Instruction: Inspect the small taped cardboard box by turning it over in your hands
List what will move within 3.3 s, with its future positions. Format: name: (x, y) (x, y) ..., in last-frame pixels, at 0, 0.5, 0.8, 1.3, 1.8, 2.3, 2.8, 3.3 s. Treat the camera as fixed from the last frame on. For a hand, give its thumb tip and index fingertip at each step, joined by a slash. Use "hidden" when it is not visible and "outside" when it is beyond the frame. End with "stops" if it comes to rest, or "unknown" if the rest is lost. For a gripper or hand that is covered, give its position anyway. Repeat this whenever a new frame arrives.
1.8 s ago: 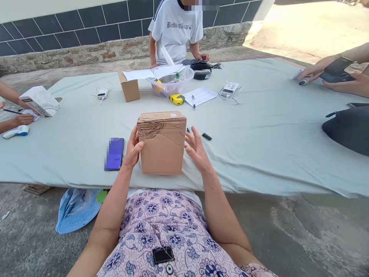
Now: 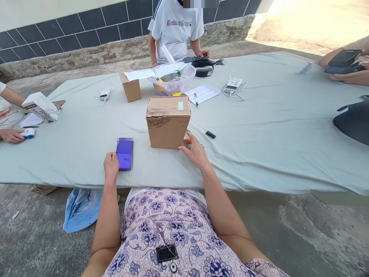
small taped cardboard box with scribbles: (168, 122) (168, 122) (168, 122) (168, 122) (168, 122) (168, 122) (168, 122) (174, 132)
smartphone with purple screen: hidden hidden (149, 144) (159, 146) (122, 152) (116, 157) stops
right hand: (180, 146)/(186, 132) (173, 156)/(171, 150) (162, 178)/(159, 161) (162, 172)/(165, 166) (176, 154)/(177, 152) (184, 148)/(184, 145) (179, 143)/(184, 132) (181, 146)/(188, 137)

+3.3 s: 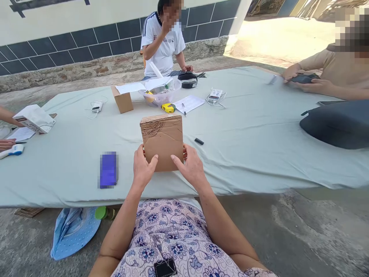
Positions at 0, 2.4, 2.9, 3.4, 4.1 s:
small taped cardboard box with scribbles: (162, 143) (154, 142) (154, 142) (154, 142) (148, 144)
right hand: (172, 155)/(177, 145) (169, 165)/(175, 155) (170, 164)/(174, 153) (169, 165)/(170, 158) (169, 156)/(175, 143)

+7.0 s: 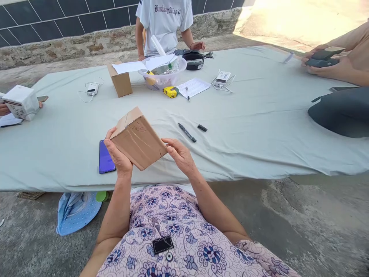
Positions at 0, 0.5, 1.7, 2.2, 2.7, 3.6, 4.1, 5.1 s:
small taped cardboard box with scribbles: (138, 138) (159, 136) (163, 135) (164, 134) (165, 133) (154, 137) (164, 145) (162, 139)
left hand: (103, 139)/(115, 129) (133, 141)/(133, 127) (162, 157)/(123, 126) (172, 174)/(123, 126) unknown
right hand: (166, 146)/(159, 141) (193, 135)/(180, 131) (179, 144)/(187, 126) (193, 136)/(191, 134) (197, 137)/(192, 134) (193, 135)/(183, 131) (206, 127)/(190, 126) (182, 142)/(199, 117)

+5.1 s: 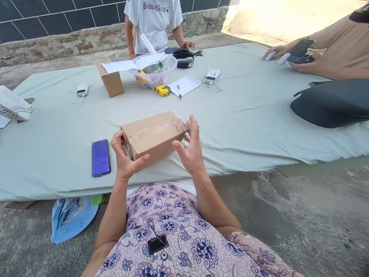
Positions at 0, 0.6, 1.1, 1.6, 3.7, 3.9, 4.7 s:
small taped cardboard box with scribbles: (154, 138) (153, 148) (149, 146) (150, 132) (152, 139) (152, 140) (157, 139)
left hand: (149, 157)/(121, 132) (133, 151)/(121, 129) (117, 138)/(123, 135) (118, 135)/(127, 132) unknown
right hand: (174, 141)/(189, 115) (183, 131)/(185, 125) (176, 135)/(174, 128) (175, 138)/(185, 117) (172, 138)/(178, 135) (173, 138)/(178, 135) (178, 135)/(179, 132)

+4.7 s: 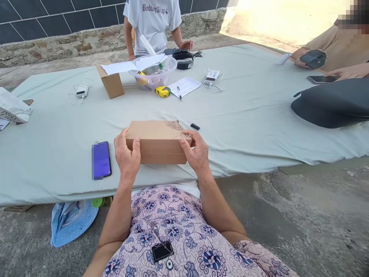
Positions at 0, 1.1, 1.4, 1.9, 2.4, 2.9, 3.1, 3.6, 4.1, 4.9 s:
small taped cardboard box with scribbles: (159, 142) (161, 140) (163, 140) (160, 139) (158, 141) (161, 143) (161, 144) (157, 140) (162, 145) (160, 151)
left hand: (137, 137)/(128, 128) (144, 143)/(122, 143) (145, 144)/(125, 144) (131, 141)/(124, 140) (130, 140)/(123, 140) (153, 145)/(128, 139) (151, 145)/(128, 140) (130, 139)/(124, 134) (132, 143)/(126, 126) (135, 137)/(133, 133)
right hand: (179, 138)/(181, 134) (173, 148)/(198, 118) (177, 141)/(204, 119) (179, 139)/(198, 118) (181, 140)/(195, 120) (168, 143)/(191, 120) (170, 143)/(191, 120) (189, 138)/(192, 124) (203, 136)/(196, 125) (196, 130)/(185, 128)

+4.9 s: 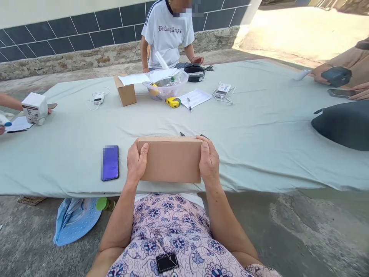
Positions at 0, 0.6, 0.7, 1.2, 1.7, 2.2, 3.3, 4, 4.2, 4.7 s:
small taped cardboard box with scribbles: (170, 159) (172, 158) (170, 156) (168, 146) (171, 151) (171, 150) (169, 154) (170, 162) (170, 162) (163, 153)
left hand: (147, 143)/(145, 139) (141, 144)/(142, 140) (139, 144)/(141, 143) (132, 146)/(133, 149) (133, 146)/(134, 142) (142, 150)/(137, 145) (146, 151)/(138, 142) (157, 154)/(143, 149) (164, 156)/(144, 153) (150, 150)/(141, 145)
right hand: (207, 142)/(197, 139) (201, 143)/(198, 136) (199, 144)/(199, 136) (203, 145)/(199, 142) (217, 148)/(212, 135) (197, 150)/(200, 137) (196, 152)/(200, 134) (182, 154)/(196, 152) (177, 155)/(196, 153) (186, 153)/(189, 153)

